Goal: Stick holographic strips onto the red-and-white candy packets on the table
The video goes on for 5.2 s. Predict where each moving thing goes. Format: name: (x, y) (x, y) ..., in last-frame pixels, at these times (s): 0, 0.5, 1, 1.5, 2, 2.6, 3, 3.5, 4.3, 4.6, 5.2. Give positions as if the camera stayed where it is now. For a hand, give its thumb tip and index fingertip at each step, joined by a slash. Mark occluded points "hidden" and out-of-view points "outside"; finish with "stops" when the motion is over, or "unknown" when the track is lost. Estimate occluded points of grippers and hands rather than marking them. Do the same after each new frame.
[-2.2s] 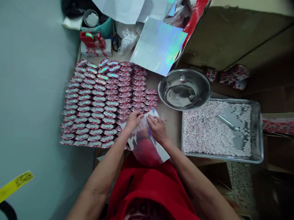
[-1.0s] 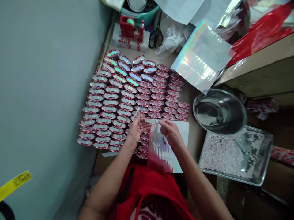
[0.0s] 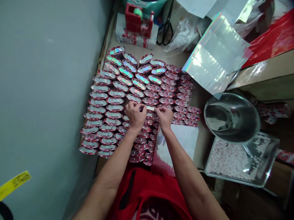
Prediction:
holographic sticker sheet: (175, 151) (175, 151) (175, 151) (175, 151) (175, 151) (175, 151) (174, 148) (179, 155) (180, 158) (179, 154) (184, 154)
holographic strip: hidden hidden (154, 115) (150, 102) (150, 101) (152, 101) (153, 100) (153, 100) hidden hidden hidden
left hand: (145, 106)/(144, 106) (144, 106)/(138, 102) (155, 117)/(152, 119) (145, 99)/(143, 101) (144, 99)/(142, 101) (148, 96)/(142, 97) (192, 128)/(192, 123) (197, 135)/(194, 135) (204, 141)/(197, 141) (217, 147)/(206, 141) (228, 148)/(220, 147)
right hand: (156, 108)/(156, 110) (156, 108)/(164, 107) (155, 102)/(162, 107) (156, 101)/(161, 100) (156, 101)/(160, 98) (164, 103)/(164, 102) (200, 134)/(199, 131) (205, 142)/(205, 136) (203, 148)/(201, 144) (215, 149)/(214, 146) (225, 157)/(223, 151)

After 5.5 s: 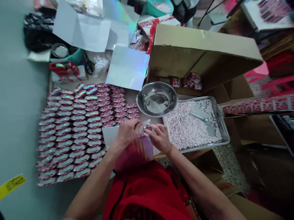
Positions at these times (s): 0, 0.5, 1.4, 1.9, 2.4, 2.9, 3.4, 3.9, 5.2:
holographic sticker sheet: (131, 145) (132, 147) (133, 145) (133, 145) (133, 145) (133, 145) (133, 145) (130, 143) (156, 145)
holographic strip: hidden hidden (109, 120) (87, 116) (88, 109) (87, 109) (89, 108) (89, 108) hidden
left hand: (141, 124)/(141, 126) (139, 125)/(140, 127) (105, 118)/(110, 121) (88, 117)/(90, 119) (87, 109)/(86, 110) (86, 109)/(86, 111) (91, 108)/(82, 108) (105, 121)/(103, 122) (144, 141)/(141, 133)
right hand: (150, 134)/(144, 131) (144, 132)/(143, 132) (114, 120)/(119, 123) (93, 115)/(99, 118) (96, 108)/(99, 109) (96, 108)/(98, 110) (96, 106)/(100, 105) (128, 120)/(130, 118) (182, 136)/(176, 129)

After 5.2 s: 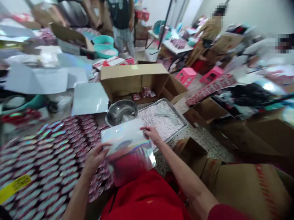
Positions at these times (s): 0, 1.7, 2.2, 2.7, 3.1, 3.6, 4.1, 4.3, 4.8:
holographic sticker sheet: (129, 150) (128, 169) (132, 164) (137, 154) (129, 156) (117, 159) (114, 160) (115, 159) (114, 162)
right hand: (144, 133)/(139, 131) (129, 152)/(130, 153) (140, 150)/(140, 150) (155, 140)/(154, 141) (142, 134)/(144, 136) (122, 136)/(123, 135) (89, 159)/(86, 154) (92, 162)/(86, 156) (91, 164)/(87, 162)

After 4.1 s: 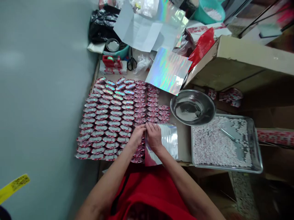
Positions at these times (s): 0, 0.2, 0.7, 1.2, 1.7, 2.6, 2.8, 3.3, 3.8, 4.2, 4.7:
holographic strip: hidden hidden hidden hidden (143, 142) (131, 108) (126, 102) (127, 97) stops
left hand: (150, 128)/(151, 125) (148, 127)/(148, 127) (147, 127)/(147, 129) (147, 128)/(148, 131) (147, 127)/(146, 127) (128, 108)/(128, 111) (124, 101)/(123, 103) (124, 97)/(123, 98) (124, 97)/(123, 99) (124, 97)/(119, 94) (132, 99)/(132, 102)
right hand: (147, 130)/(145, 123) (147, 134)/(145, 125) (148, 135)/(145, 131) (148, 139)/(146, 138) (150, 141)/(151, 144) (134, 107)/(137, 110) (131, 100)/(133, 104) (131, 97)/(133, 99) (132, 97)/(133, 99) (133, 95)/(138, 95) (135, 91)/(140, 95)

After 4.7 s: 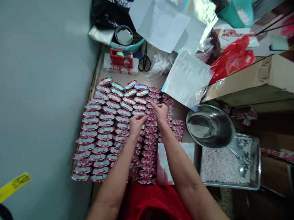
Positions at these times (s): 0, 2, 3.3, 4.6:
holographic strip: hidden hidden (177, 163) (156, 95)
left hand: (150, 115)/(147, 116) (156, 92)/(150, 91) (164, 146)/(164, 145) (152, 93)/(152, 94)

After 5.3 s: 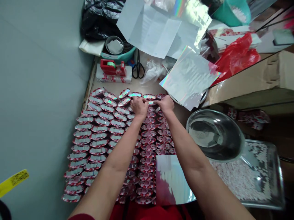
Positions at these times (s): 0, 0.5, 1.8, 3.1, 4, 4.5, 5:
holographic sticker sheet: (175, 180) (175, 180) (175, 180) (179, 181) (180, 184) stops
holographic strip: hidden hidden hidden hidden (166, 154) (151, 119) (149, 115)
left hand: (147, 102)/(144, 100) (152, 106)/(152, 111) (144, 106)/(135, 101) (168, 162)/(167, 162) (164, 153)/(161, 151) (146, 119)/(144, 120) (143, 114)/(142, 115)
right hand: (155, 102)/(159, 102) (157, 96)/(160, 101) (152, 107)/(158, 104) (178, 180)/(174, 172) (172, 158)/(172, 157) (157, 119)/(156, 120) (154, 115)/(154, 115)

